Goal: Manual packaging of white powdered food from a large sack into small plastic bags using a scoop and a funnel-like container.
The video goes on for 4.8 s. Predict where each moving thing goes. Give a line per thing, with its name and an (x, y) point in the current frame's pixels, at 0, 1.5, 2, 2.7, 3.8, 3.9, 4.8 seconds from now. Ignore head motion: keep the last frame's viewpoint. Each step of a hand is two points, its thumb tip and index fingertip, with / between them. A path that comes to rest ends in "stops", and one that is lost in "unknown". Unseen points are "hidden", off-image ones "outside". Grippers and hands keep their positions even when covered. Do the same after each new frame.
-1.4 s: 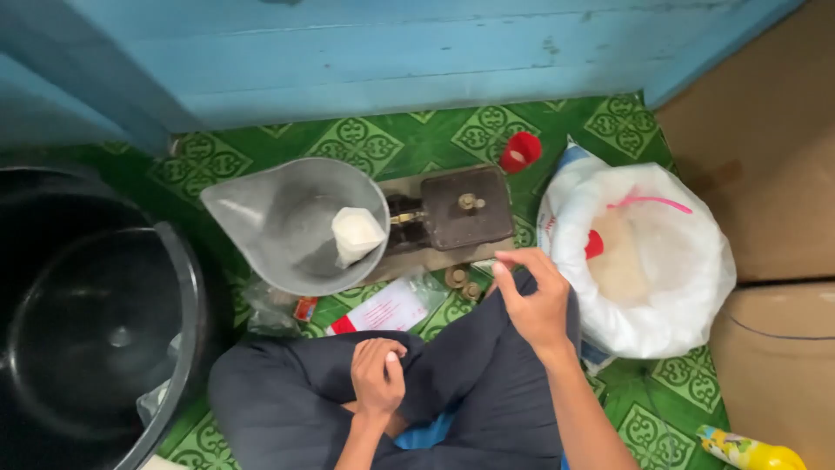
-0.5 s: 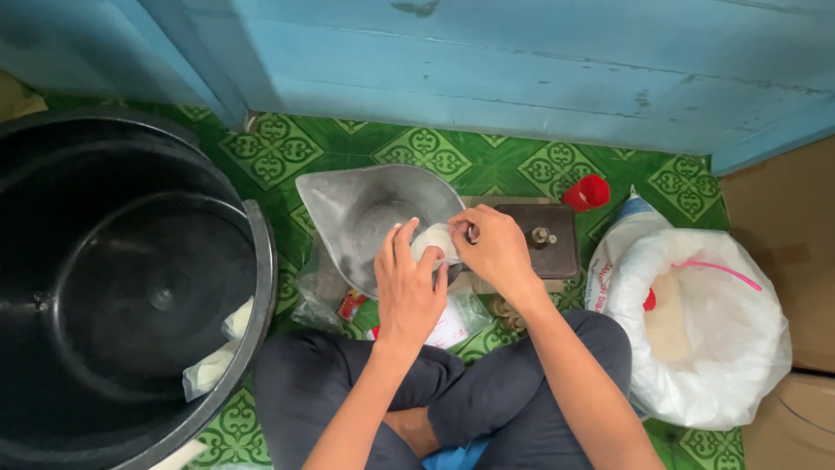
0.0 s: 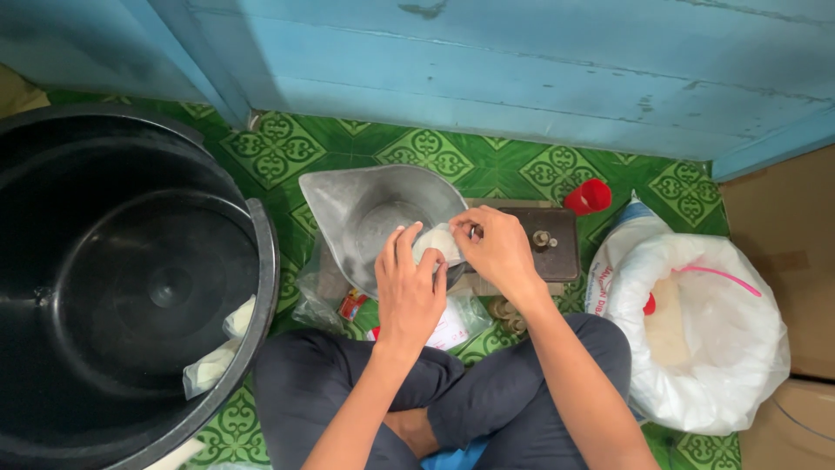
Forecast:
small filled bag of white powder: (437, 245) (231, 457) (79, 456) (176, 389) (150, 402) (160, 404) (160, 404)
red-and-white pack of plastic bags: (447, 324) (447, 324) (447, 324) (447, 324) (447, 324) (447, 324) (424, 324)
left hand: (443, 266)/(436, 266) (234, 464)/(215, 468) (55, 455)/(72, 462) (159, 397)/(163, 395) (120, 401)/(129, 391) (119, 390)/(117, 381) (446, 384)/(441, 372)
right hand: (458, 233)/(453, 229) (234, 439)/(237, 418) (287, 441)/(284, 426) (308, 468)/(308, 420) outside/(289, 430) outside/(291, 433) (455, 335)/(473, 322)

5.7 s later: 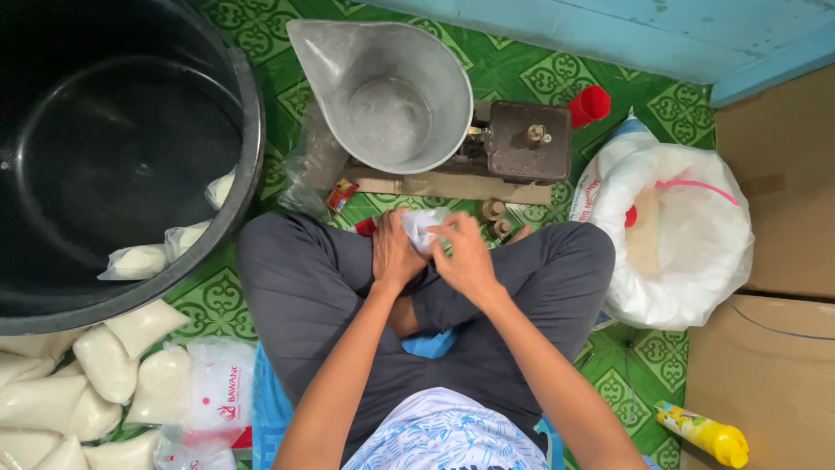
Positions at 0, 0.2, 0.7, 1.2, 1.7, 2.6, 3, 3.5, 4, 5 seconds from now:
small clear plastic bag: hidden hidden (425, 231) (508, 216) (515, 250) (587, 302) (569, 249) (546, 232) (591, 245) (653, 181)
left hand: (428, 251)/(405, 213) (426, 250)/(404, 214) (425, 252)/(404, 220) (437, 263)/(424, 214) (501, 290)/(495, 235) (570, 293)/(572, 243) (523, 264)/(519, 259) (564, 265)/(547, 245) (602, 245)/(589, 237) (672, 200)/(680, 188)
right hand: (437, 242)/(429, 234) (447, 230)/(441, 225) (437, 227)/(437, 224) (532, 222)/(535, 215) (510, 287)/(504, 288) (607, 279)/(592, 287) (629, 227)/(624, 224) (569, 264)/(571, 254) (607, 237)/(606, 234) (633, 212)/(648, 199)

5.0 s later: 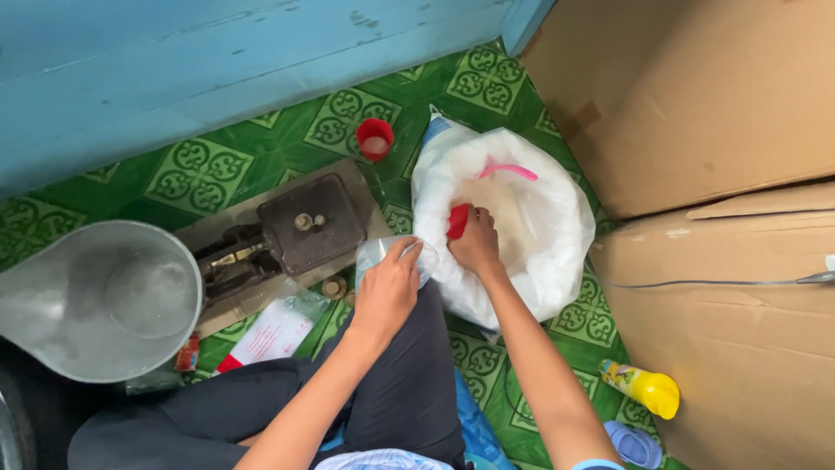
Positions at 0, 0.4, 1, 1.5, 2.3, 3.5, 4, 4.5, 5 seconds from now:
small clear plastic bag: (386, 258) (392, 248) (393, 248) (422, 255) (448, 247) (451, 243) (444, 243) (451, 250) (452, 249)
red plastic scoop cup: (458, 221) (483, 214) (482, 208) (464, 225) (500, 225) (488, 229) (478, 230) (500, 228) (495, 227)
left hand: (412, 269)/(421, 246) (426, 248)/(435, 231) (430, 250)/(435, 235) (428, 254)/(431, 231) (455, 259)/(447, 223) (462, 262)/(457, 219) (459, 257)/(453, 220) (459, 271)/(452, 225) (453, 269)/(449, 230)
right hand: (451, 237)/(465, 212) (470, 229)/(503, 205) (467, 220)/(498, 207) (440, 240)/(462, 228) (491, 232)/(524, 221) (458, 251)/(521, 219) (450, 257)/(511, 220) (493, 231)/(529, 221) (482, 247)/(513, 227)

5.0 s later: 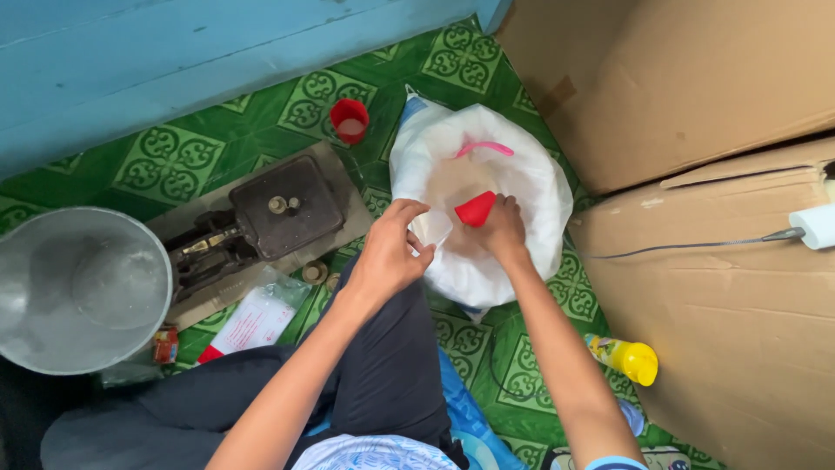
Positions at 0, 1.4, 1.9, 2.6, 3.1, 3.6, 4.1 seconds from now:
small clear plastic bag: (429, 228) (406, 226) (406, 224) (428, 224) (435, 217) stops
red plastic scoop cup: (476, 209) (470, 226) (442, 212) (486, 203) (486, 208) (477, 201) (477, 202)
left hand: (431, 249)/(427, 210) (415, 236)/(418, 230) (415, 234)/(418, 226) (432, 237)/(435, 205) (443, 231)/(438, 197) (447, 224)/(442, 193) (440, 229)/(437, 195)
right hand: (464, 229)/(494, 208) (454, 229)/(490, 227) (433, 226)/(460, 215) (482, 205)/(507, 204) (474, 213)/(511, 203) (444, 212)/(508, 190) (452, 205)/(507, 191)

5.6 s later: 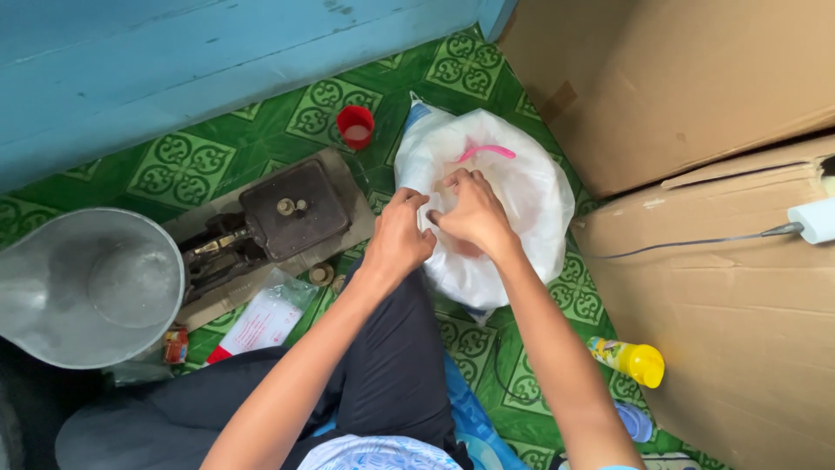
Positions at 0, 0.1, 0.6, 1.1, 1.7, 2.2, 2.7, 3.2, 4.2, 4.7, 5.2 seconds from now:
small clear plastic bag: (428, 217) (430, 216) (445, 210) (447, 213) (419, 212) (342, 216) (119, 279) (151, 285) stops
pink plastic spoon: (487, 149) (487, 149) (487, 149) (487, 149) (487, 149) (487, 149) (487, 149) (487, 149) (487, 149) (468, 184) (475, 185)
left hand: (426, 231)/(425, 199) (429, 229)/(428, 199) (438, 228)/(438, 199) (432, 230)/(438, 202) (401, 216)/(398, 204) (299, 224)/(308, 197) (30, 313)/(33, 271) (97, 310)/(98, 281) (247, 278)/(222, 271) (456, 250)/(439, 223) (453, 231)/(399, 201)
right hand: (429, 216)/(448, 187) (429, 210)/(449, 185) (457, 209)/(466, 187) (463, 211)/(464, 204) (433, 214)/(435, 206) (356, 214)/(362, 206) (61, 292)/(70, 285) (135, 295)/(141, 289) (482, 177)/(488, 144) (489, 190)/(508, 169) (488, 209)/(496, 205)

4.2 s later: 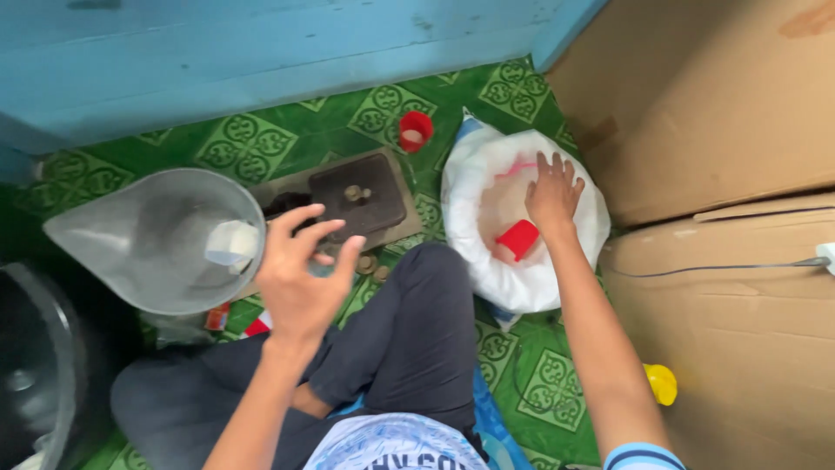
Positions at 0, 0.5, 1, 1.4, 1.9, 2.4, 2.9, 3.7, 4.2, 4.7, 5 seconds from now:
pink plastic spoon: (518, 167) (509, 193) (514, 195) (544, 197) (553, 188) (562, 190) (560, 185) (570, 211) stops
left hand: (357, 235)/(340, 225) (507, 246)/(493, 220) (499, 232)/(452, 198) (484, 217)/(438, 206) (504, 201)/(496, 199) (496, 204)/(493, 203) (493, 196)/(484, 193) (495, 195)/(477, 192) (497, 185)/(461, 169) (527, 161)/(503, 124) (528, 150)/(519, 137)
right hand: (533, 185)/(541, 157) (529, 200)/(549, 183) (524, 219)/(531, 216) (560, 212)/(560, 212) (570, 184)/(575, 185) (582, 206)/(587, 206) (579, 198)/(586, 197) (522, 232)/(540, 202) (511, 248)/(536, 214) stops

